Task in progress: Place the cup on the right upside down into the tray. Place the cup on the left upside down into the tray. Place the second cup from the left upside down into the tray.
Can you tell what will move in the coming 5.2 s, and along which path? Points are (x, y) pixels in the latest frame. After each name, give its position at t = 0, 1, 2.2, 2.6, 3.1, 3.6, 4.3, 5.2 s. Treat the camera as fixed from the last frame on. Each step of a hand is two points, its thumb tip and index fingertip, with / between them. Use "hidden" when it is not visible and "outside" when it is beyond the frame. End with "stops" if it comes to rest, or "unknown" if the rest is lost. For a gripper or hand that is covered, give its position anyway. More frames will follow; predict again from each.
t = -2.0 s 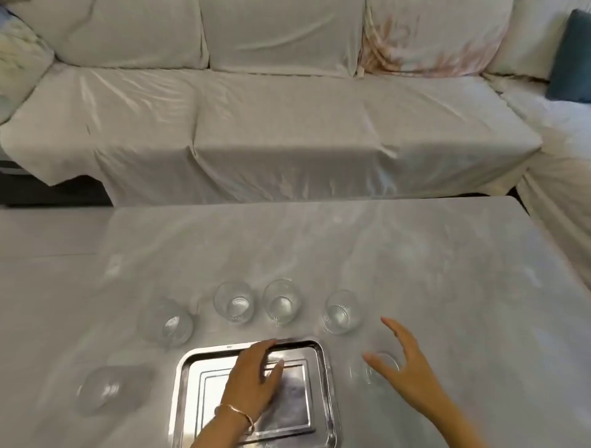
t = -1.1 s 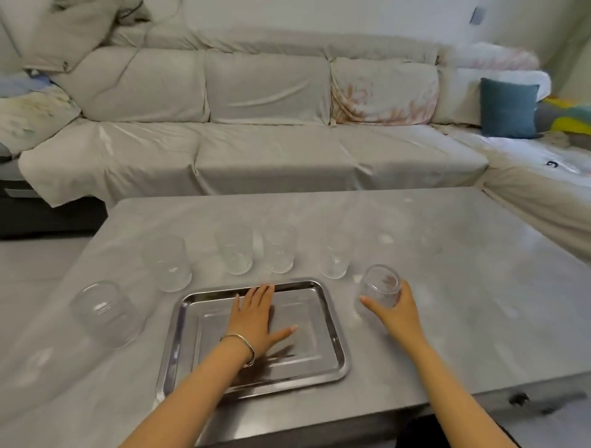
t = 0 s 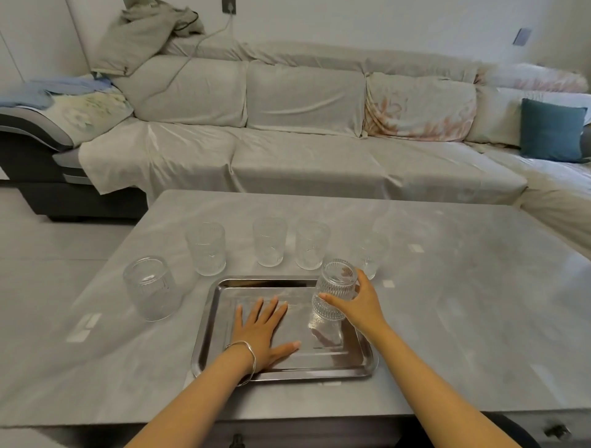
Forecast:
clear ribbed glass cup: (152, 288) (152, 288) (267, 262) (287, 283) (296, 287) stops
clear ribbed glass cup: (207, 248) (207, 248) (207, 248) (207, 248) (207, 248) (207, 248) (208, 248) (254, 221)
left hand: (299, 343)/(284, 300) (154, 285)/(132, 257) (273, 266)/(265, 234) (297, 288)/(283, 257) (306, 292)/(291, 262) (296, 288)/(282, 256) (223, 242)/(193, 222) (230, 219)/(236, 216)
right hand: (318, 295)/(340, 265) (196, 274)/(203, 256) (298, 252)/(290, 239) (325, 273)/(327, 253) (326, 274)/(327, 255) (316, 269)/(314, 251) (287, 265)/(285, 254) (274, 214)/(274, 205)

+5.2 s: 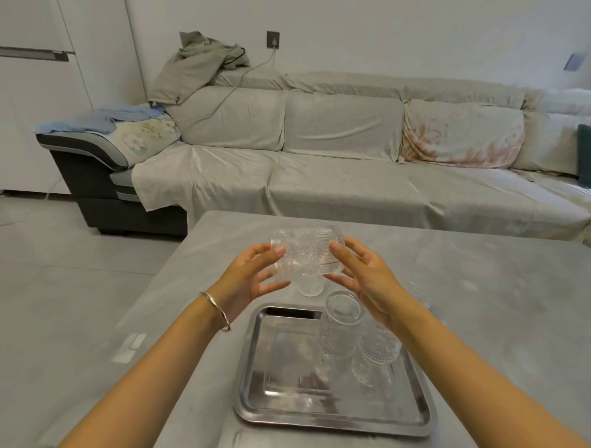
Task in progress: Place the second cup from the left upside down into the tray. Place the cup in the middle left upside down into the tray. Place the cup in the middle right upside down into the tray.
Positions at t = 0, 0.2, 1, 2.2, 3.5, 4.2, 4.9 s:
clear ribbed glass cup: (307, 252) (302, 274) (287, 311) (301, 312) stops
clear ribbed glass cup: (309, 282) (309, 282) (309, 282) (309, 282) (305, 255) (296, 365) (295, 365)
left hand: (288, 252)/(286, 245) (300, 264)/(308, 267) (305, 324)/(284, 287) (323, 264)/(299, 235) (293, 278)/(293, 253) (291, 384)/(291, 342) (267, 323)/(270, 310)
right hand: (331, 248)/(326, 236) (319, 250)/(315, 229) (362, 307)/(363, 292) (350, 266)/(365, 241) (326, 264)/(321, 243) (296, 381)/(304, 325) (320, 358)/(318, 312)

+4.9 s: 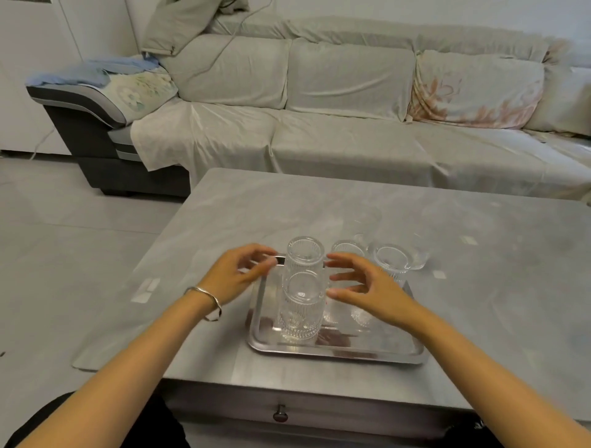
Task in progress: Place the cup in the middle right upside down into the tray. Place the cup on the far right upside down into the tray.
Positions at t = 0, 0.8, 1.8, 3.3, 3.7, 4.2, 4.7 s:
clear ribbed glass cup: (360, 226) (361, 227) (389, 196) (353, 308) stops
left hand: (276, 264)/(279, 253) (380, 225)/(361, 198) (365, 180)/(359, 182) (324, 282)/(314, 247) (338, 249)/(330, 220) (426, 227)/(408, 203) (442, 238)/(423, 209)
right hand: (327, 292)/(325, 254) (396, 232)/(401, 208) (417, 203)/(408, 180) (339, 313)/(351, 268) (399, 249)/(397, 231) (447, 233)/(444, 229) (450, 232)/(437, 229)

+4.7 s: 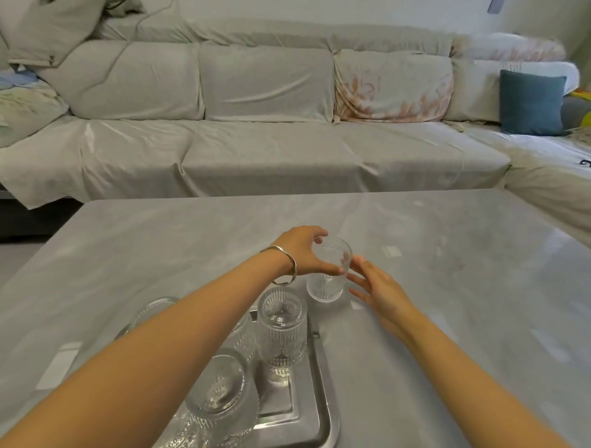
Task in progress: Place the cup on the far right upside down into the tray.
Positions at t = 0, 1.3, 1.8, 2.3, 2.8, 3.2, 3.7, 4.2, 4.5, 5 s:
clear ribbed glass cup: (177, 432) (177, 432) (177, 432) (177, 432) (151, 404) (148, 406) (122, 416) outside stops
clear ribbed glass cup: (222, 397) (222, 397) (222, 397) (222, 397) (222, 397) (222, 397) (202, 402) (195, 408) stops
clear ribbed glass cup: (329, 269) (321, 373) (289, 399) (284, 406) (290, 391) (290, 388) (270, 394) (250, 426) stops
left hand: (345, 268)/(328, 230) (230, 378)/(221, 312) (229, 381)/(222, 313) (206, 395)/(183, 302) outside/(133, 326) outside/(139, 322) outside/(133, 326) (122, 447)/(89, 312) (179, 440)/(183, 337) (185, 433)/(187, 336)
right hand: (356, 256)/(341, 255) (311, 393)/(326, 301) (272, 413)/(288, 326) (267, 424)/(288, 320) (275, 447)/(302, 312) (274, 446)/(298, 308) (248, 446)/(288, 311) (236, 433)/(270, 305) (215, 426)/(196, 361) (215, 417)/(206, 359)

